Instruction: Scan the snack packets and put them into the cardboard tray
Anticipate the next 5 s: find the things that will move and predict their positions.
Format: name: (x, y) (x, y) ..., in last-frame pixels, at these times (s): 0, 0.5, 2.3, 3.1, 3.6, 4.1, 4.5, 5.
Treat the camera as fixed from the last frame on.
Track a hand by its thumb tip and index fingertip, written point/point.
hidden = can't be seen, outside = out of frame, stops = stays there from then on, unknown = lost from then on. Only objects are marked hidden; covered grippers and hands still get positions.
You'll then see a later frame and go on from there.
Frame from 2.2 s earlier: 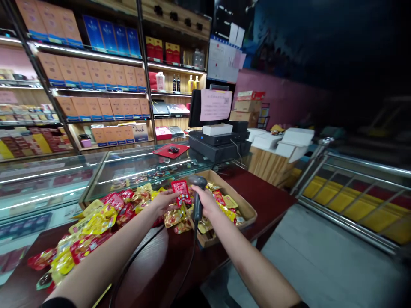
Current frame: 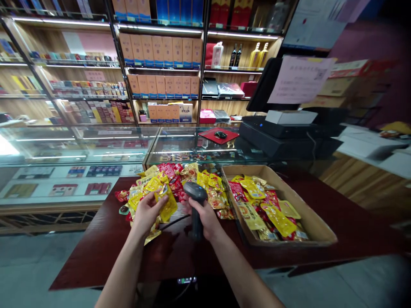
black handheld barcode scanner: (196, 205) (213, 199) (199, 217) (203, 209) (231, 186) (274, 184) (232, 187) (200, 197)
yellow snack packet: (166, 204) (194, 205) (192, 177) (191, 176) (213, 177) hidden hidden hidden
red snack packet: hidden hidden hidden hidden hidden hidden (203, 199) (182, 195)
left hand: (167, 198)/(164, 193) (191, 206)/(188, 202) (196, 188)/(192, 184) (194, 187)/(186, 184) (216, 183)/(209, 180) (251, 173)/(242, 171) (208, 187)/(206, 183) (178, 199)/(178, 189)
right hand: (190, 200)/(189, 197) (203, 197)/(205, 194) (190, 212)/(193, 209) (197, 201)/(197, 200) (228, 171)/(224, 176) (279, 168)/(268, 174) (228, 177)/(225, 179) (193, 194)/(195, 192)

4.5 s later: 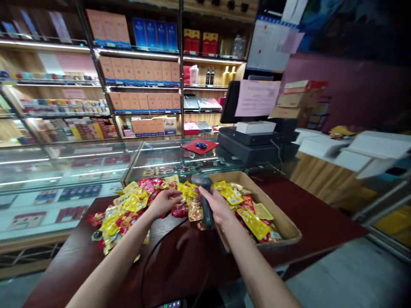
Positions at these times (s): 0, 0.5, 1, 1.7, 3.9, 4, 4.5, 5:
black handheld barcode scanner: (204, 196) (178, 209) (170, 208) (189, 206) (169, 231) (174, 225) (189, 196) (206, 190)
red snack packet: (180, 210) (160, 209) (161, 206) (168, 205) (167, 193) (166, 193) (174, 201) (228, 189)
left hand: (184, 198)/(183, 194) (156, 214)/(157, 203) (160, 213)/(159, 197) (163, 209)/(160, 201) (172, 197)/(161, 196) (171, 197)/(160, 197) (177, 200)/(173, 198) (228, 180)/(224, 185)
right hand: (199, 187)/(198, 188) (170, 207)/(173, 204) (163, 207)/(164, 202) (181, 203)/(184, 199) (160, 228)/(167, 224) (165, 220)/(171, 217) (184, 193)/(186, 195) unknown

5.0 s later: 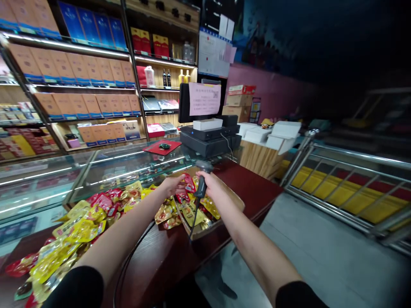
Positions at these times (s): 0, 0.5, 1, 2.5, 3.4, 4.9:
black handheld barcode scanner: (167, 189) (181, 179) hidden (142, 217) (128, 247) (159, 195)
red snack packet: (188, 183) (188, 187) (189, 192) stops
red snack packet: hidden (142, 216) (121, 222) (129, 224) (120, 206) (141, 197)
left hand: (187, 175)/(185, 180) (156, 184)/(155, 186) (119, 228)/(121, 215) (134, 226)/(132, 225) (130, 208)/(117, 210) (148, 197)/(144, 198)

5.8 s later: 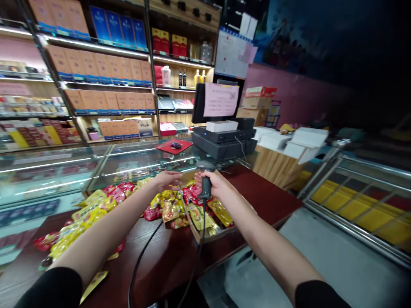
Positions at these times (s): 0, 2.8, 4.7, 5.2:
black handheld barcode scanner: (206, 179) hidden (204, 181) (157, 202)
red snack packet: hidden (141, 189) (191, 185) (191, 185)
left hand: (184, 176)/(182, 175) (136, 193)/(132, 189) (182, 174)/(179, 172) (133, 196)/(134, 193)

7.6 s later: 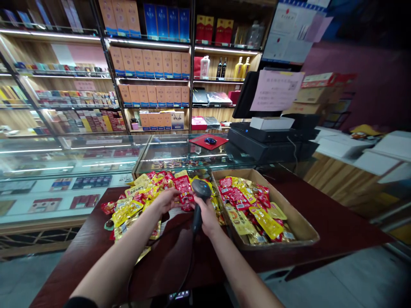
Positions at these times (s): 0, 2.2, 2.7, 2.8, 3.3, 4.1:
black handheld barcode scanner: (200, 200) (184, 218) (223, 194) (242, 189) (253, 185) (178, 212)
red snack packet: (184, 192) (179, 185) (203, 183) (220, 178) (231, 181) (248, 186)
left hand: (183, 191)/(180, 190) (179, 188)/(173, 187) (205, 187)/(201, 183) (223, 180)/(220, 178) (218, 171)/(215, 170) (161, 217)/(164, 211)
right hand: (195, 197)/(195, 193) (176, 208)/(177, 216) (217, 181)/(215, 183) (238, 176)/(235, 179) (249, 173)/(246, 177) (171, 203)/(172, 206)

